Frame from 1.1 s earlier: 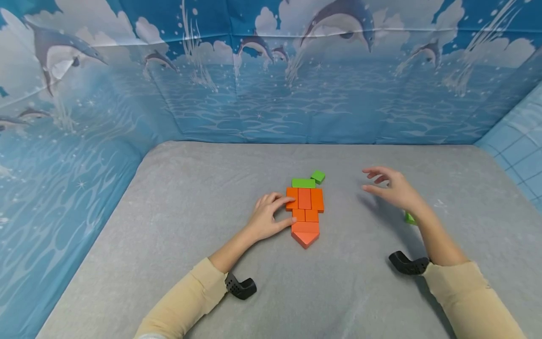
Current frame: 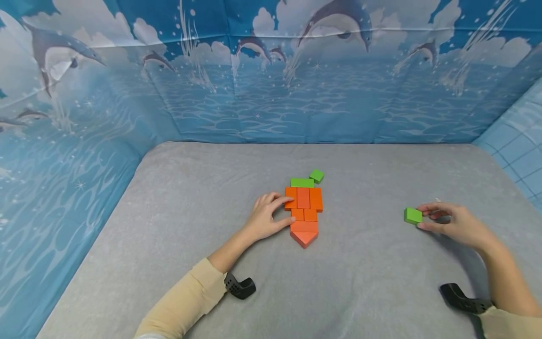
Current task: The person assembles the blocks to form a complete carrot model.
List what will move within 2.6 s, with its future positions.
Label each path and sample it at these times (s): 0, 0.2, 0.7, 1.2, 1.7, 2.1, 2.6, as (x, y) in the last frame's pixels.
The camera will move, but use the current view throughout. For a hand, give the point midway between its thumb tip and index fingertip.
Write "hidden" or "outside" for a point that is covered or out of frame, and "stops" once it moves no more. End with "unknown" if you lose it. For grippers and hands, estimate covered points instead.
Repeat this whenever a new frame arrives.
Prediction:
small green cube block: (412, 216) (411, 213) (356, 178) (303, 167) (291, 170) (289, 172) (288, 174)
right hand: (424, 217) (423, 213) (368, 179) (315, 167) (303, 169) stops

